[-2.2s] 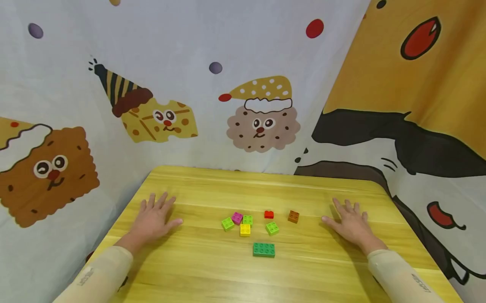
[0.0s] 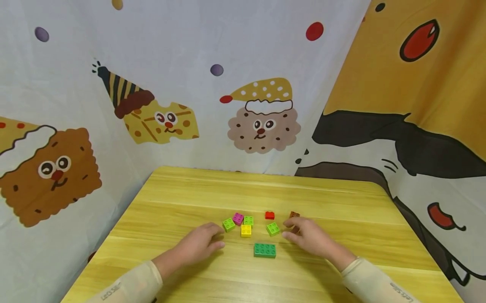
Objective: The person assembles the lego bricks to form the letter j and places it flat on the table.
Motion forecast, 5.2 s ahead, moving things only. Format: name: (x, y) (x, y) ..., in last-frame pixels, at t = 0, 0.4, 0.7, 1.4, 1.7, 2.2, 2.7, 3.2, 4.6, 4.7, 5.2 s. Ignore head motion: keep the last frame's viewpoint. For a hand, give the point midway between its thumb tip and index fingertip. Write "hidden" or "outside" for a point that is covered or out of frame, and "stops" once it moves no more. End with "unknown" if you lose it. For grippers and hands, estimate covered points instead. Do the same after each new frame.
lime green square lego brick: (273, 228) (273, 228) (269, 227) (267, 225) (272, 226) (287, 230) (282, 242) (279, 244) (275, 250) stops
left hand: (225, 240) (228, 240) (230, 241) (233, 243) (233, 243) (232, 243) (232, 245) stops
right hand: (285, 231) (280, 236) (275, 236) (266, 229) (271, 225) (287, 231) (282, 243) (277, 246) (268, 250) stops

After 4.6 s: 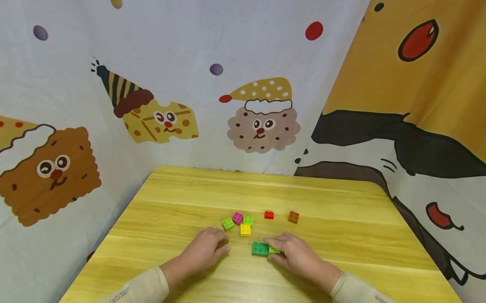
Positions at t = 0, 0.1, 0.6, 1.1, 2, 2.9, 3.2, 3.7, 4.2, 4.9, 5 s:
yellow square lego brick: (245, 230) (245, 230) (245, 230) (245, 230) (246, 233) (251, 241) (251, 248) stops
left hand: (230, 247) (230, 247) (230, 247) (231, 238) (249, 236) (257, 242) (259, 250) (260, 247) (258, 247) (257, 252) (257, 253)

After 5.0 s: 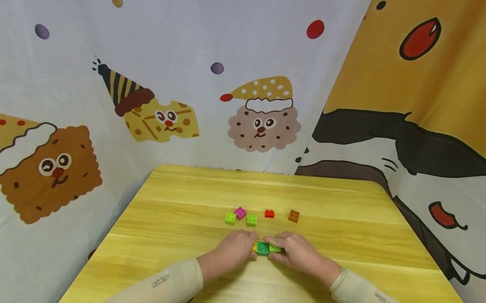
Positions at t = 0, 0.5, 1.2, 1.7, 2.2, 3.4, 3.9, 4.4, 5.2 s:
lime green square lego brick: (251, 220) (251, 220) (251, 220) (251, 220) (251, 220) (251, 220) (251, 220) (258, 219) (277, 247)
right hand: (268, 249) (268, 249) (268, 249) (267, 249) (267, 248) (253, 218) (252, 220) (257, 222) (274, 247)

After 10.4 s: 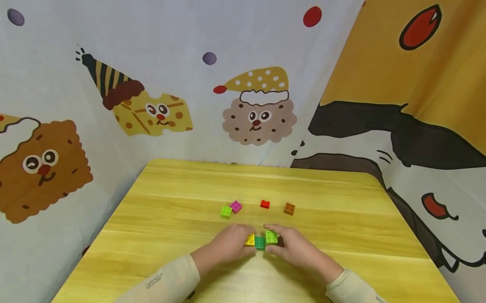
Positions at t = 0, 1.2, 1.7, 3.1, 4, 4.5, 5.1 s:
lime green square lego brick: (226, 212) (226, 212) (227, 214) (266, 229) (265, 239) stops
left hand: (258, 246) (222, 216) (227, 220) (273, 230) (273, 242) (272, 241) (268, 244)
right hand: (265, 238) (265, 239) (265, 239) (265, 246) (266, 251) (264, 250) (261, 253)

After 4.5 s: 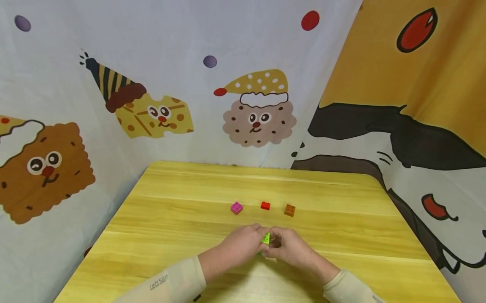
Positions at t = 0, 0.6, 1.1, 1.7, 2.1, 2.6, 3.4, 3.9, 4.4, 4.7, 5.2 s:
lime green square lego brick: (266, 239) (265, 241) (259, 240) (258, 239) (263, 238) (257, 237) (259, 235) (253, 235) (260, 234) stops
left hand: (272, 242) (268, 244) (266, 244) (247, 247) stops
right hand: (264, 251) (261, 254) (260, 254) (259, 254) (262, 253) (258, 251) stops

